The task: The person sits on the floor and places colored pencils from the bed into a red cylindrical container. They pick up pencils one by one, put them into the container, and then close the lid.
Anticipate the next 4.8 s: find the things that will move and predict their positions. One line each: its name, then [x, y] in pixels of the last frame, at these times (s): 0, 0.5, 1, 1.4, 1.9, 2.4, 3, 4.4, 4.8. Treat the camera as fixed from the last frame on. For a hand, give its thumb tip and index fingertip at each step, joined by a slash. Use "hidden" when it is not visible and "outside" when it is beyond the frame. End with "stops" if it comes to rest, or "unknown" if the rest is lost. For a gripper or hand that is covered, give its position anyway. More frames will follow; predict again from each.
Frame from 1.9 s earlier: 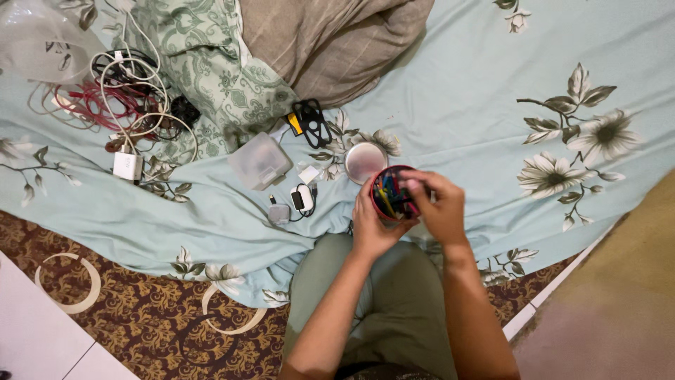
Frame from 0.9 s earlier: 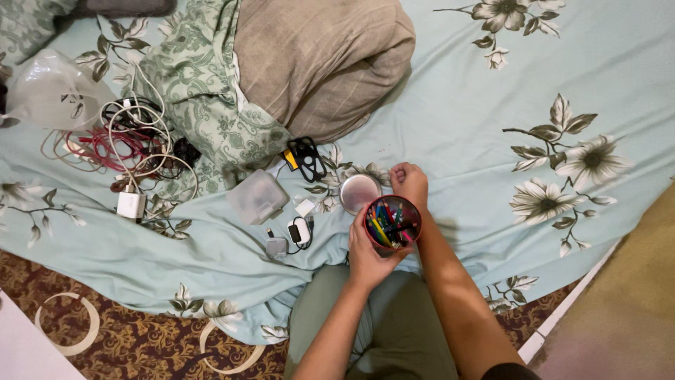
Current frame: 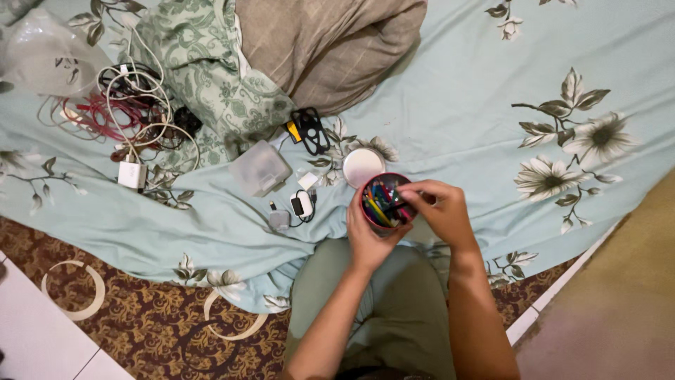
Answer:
red cylindrical tin: [387, 203] [371, 230] [365, 232] [370, 233] [370, 232] [366, 232] stops
left hand: [411, 226]/[363, 186] [387, 251]/[346, 207] [382, 253]/[341, 209] [385, 252]/[346, 210] stops
right hand: [407, 194]/[403, 189] [421, 211]/[428, 205] [415, 213]/[418, 211] [418, 216]/[418, 213] [371, 229]/[375, 225] [419, 209]/[421, 205] [406, 211]/[408, 211] [380, 238]/[377, 232] [380, 235]/[383, 229]

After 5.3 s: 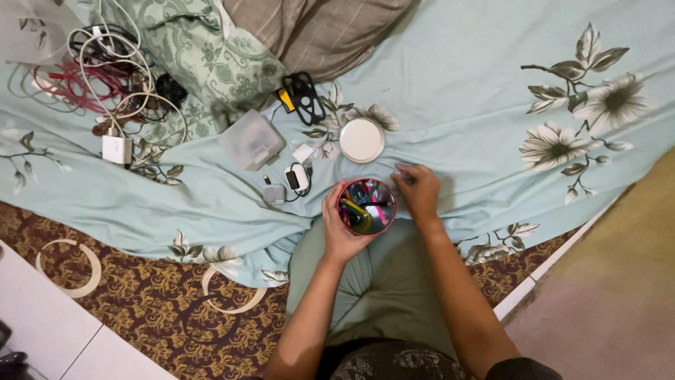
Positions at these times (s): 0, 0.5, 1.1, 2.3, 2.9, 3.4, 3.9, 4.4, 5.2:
red cylindrical tin: [366, 208] [368, 207] [371, 202] [377, 174] [376, 172] [375, 175] [356, 186] [363, 189] [375, 233]
round red tin lid with pale underside: [362, 140] [362, 140] [362, 140] [362, 140] [362, 140] [362, 140] [362, 133] [414, 148] [412, 233]
left hand: [382, 227]/[339, 185] [383, 226]/[340, 183] [387, 221]/[344, 181] [396, 197]/[348, 156] [395, 198]/[346, 152] [397, 200]/[346, 156] [377, 206]/[323, 169] [383, 215]/[334, 169] [408, 264]/[359, 191]
right hand: [395, 175]/[400, 166] [416, 158]/[417, 160] [415, 145]/[419, 145] [391, 104]/[394, 90] [385, 91]/[387, 91] [381, 170]/[380, 161] [379, 129]/[388, 118] [433, 139]/[418, 131] [396, 288]/[432, 238]

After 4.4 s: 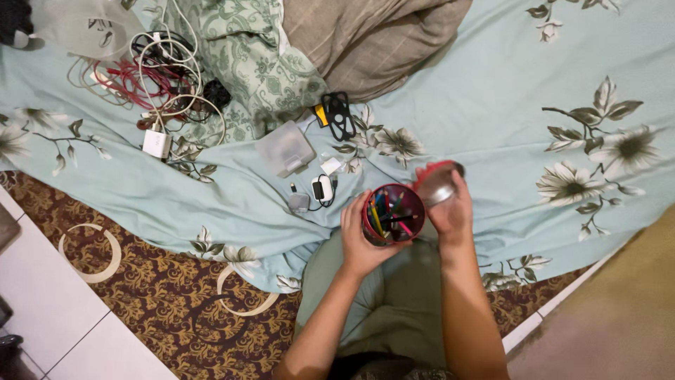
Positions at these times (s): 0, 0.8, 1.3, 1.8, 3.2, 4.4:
red cylindrical tin: [392, 215] [412, 257] [440, 287] [449, 318] [463, 316] [459, 338]
round red tin lid with pale underside: [438, 183] [455, 259] [472, 301] [475, 328] [499, 323] [484, 287]
left hand: [408, 242]/[367, 193] [439, 290]/[403, 216] [458, 327]/[440, 235] [461, 349]/[447, 258] [472, 357]/[470, 254] [502, 361]/[446, 236]
right hand: [457, 176]/[442, 167] [435, 312]/[471, 267] [445, 343]/[472, 286] [444, 372]/[445, 297] [458, 367]/[466, 293] [499, 352]/[506, 291]

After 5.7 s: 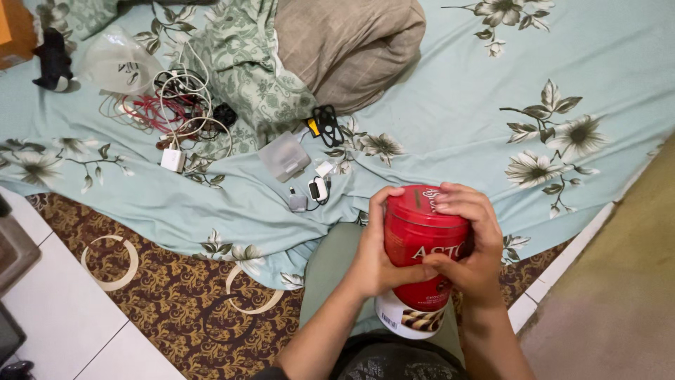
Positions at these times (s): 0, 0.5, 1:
red cylindrical tin: [420, 262] [425, 264] [409, 237]
left hand: [434, 271]/[400, 191] [447, 277]/[402, 204] [433, 260]/[394, 204]
right hand: [424, 254]/[444, 212] [436, 253]/[453, 229] [395, 247]/[409, 219]

